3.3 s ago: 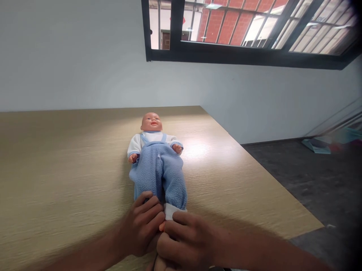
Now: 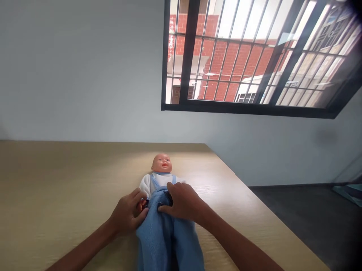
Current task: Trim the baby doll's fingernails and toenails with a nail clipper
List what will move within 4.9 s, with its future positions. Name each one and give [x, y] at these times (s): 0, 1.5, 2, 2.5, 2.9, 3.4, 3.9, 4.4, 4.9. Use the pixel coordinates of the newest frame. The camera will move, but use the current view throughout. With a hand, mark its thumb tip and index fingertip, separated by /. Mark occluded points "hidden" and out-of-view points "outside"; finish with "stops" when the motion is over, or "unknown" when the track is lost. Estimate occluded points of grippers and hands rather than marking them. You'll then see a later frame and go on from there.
metal nail clipper: [167, 197] [150, 196] [148, 195] [148, 198] [146, 204] [146, 202] [144, 207] [145, 213] [144, 211]
left hand: [147, 206]/[146, 201] [150, 198]/[150, 196] [150, 198]/[148, 197] [149, 199]/[148, 198] [150, 200]/[148, 199] [150, 200]/[148, 199] [149, 198]/[148, 198] stops
right hand: [160, 209]/[170, 198] [149, 201]/[149, 197] [148, 200]/[149, 198] [147, 204]/[148, 200] [147, 205]/[146, 208] [148, 204]/[146, 205] [148, 208]/[146, 209] [146, 206]/[149, 214] [148, 208]/[147, 212]

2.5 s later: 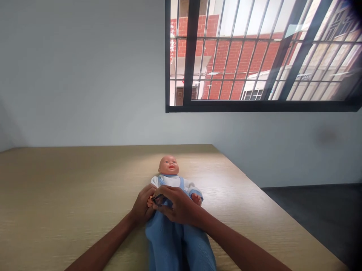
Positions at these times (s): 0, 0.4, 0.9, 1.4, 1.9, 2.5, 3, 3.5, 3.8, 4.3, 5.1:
metal nail clipper: [157, 200] [155, 206] [155, 205] [154, 209] [154, 215] [154, 213] [154, 212] [154, 209] [153, 206] [153, 206] [212, 193]
left hand: [158, 202]/[157, 201] [159, 203]/[156, 201] [159, 203]/[156, 202] [158, 201]/[157, 200] [158, 200]/[156, 200] [157, 200]/[156, 201] [158, 199]/[156, 200] [159, 193]/[158, 194] [159, 190]/[157, 194] [158, 195]/[157, 197] [188, 202]/[196, 192]
right hand: [156, 206]/[157, 203] [157, 207]/[156, 211] [157, 206]/[155, 207] [157, 210]/[156, 211] [156, 208]/[158, 217] [158, 211]/[156, 215] [157, 210]/[156, 212] [157, 206]/[155, 208] [159, 205]/[155, 214] [159, 203]/[156, 213] [210, 190]/[213, 192]

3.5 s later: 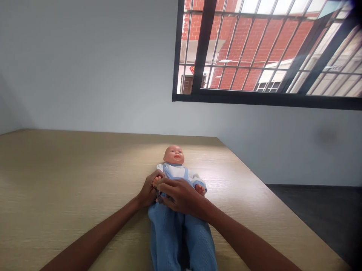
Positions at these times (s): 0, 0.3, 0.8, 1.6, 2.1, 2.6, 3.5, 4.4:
metal nail clipper: [159, 196] [158, 193] [158, 193] [218, 185] [215, 197] [211, 200] [204, 200] [206, 201]
left hand: [164, 182]/[163, 182] [164, 178]/[162, 183] [163, 183]/[161, 185] [194, 192]/[202, 184] [204, 195]/[203, 194] [200, 195]/[201, 194] stops
right hand: [162, 194]/[160, 195] [164, 193]/[159, 201] [164, 191]/[161, 200] [216, 182]/[220, 184] [210, 199]/[214, 193] [206, 202]/[208, 198] [199, 200]/[203, 203] [202, 199]/[205, 201]

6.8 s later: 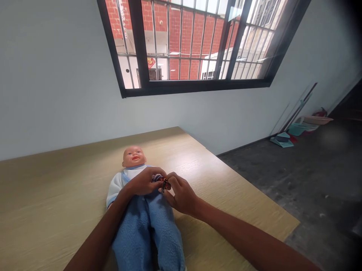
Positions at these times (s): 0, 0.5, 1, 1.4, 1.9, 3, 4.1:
metal nail clipper: [166, 184] [164, 184] [164, 179] [165, 180] [170, 172] [178, 175] [161, 262]
right hand: [164, 187]/[166, 189] [165, 186]/[165, 190] [167, 184]/[163, 180] [165, 184]/[163, 182] [170, 176]/[170, 172] [174, 180]/[176, 176] outside

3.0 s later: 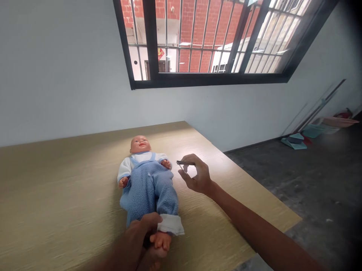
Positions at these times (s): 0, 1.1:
metal nail clipper: [184, 165] [167, 236]
right hand: [180, 169]/[183, 165] [157, 252]/[169, 244]

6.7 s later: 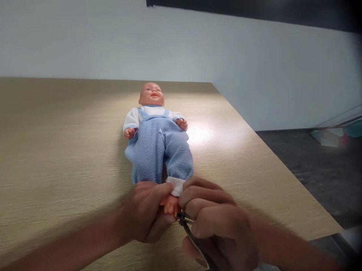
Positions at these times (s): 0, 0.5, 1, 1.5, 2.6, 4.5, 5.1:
metal nail clipper: [189, 231] [179, 240] [190, 229] [183, 227] [175, 221] [167, 197] [170, 194]
left hand: [177, 218]/[178, 195] [178, 216]/[167, 213] [174, 219]/[168, 212] [173, 219]/[168, 212] [176, 216]/[172, 211] [175, 210]/[170, 206] [167, 207]/[166, 209]
right hand: [178, 242]/[201, 251] [167, 228]/[170, 235] [179, 246]/[186, 229] [171, 232]/[185, 231] [167, 214]/[167, 216] [159, 211]/[164, 195] [162, 210]/[163, 197]

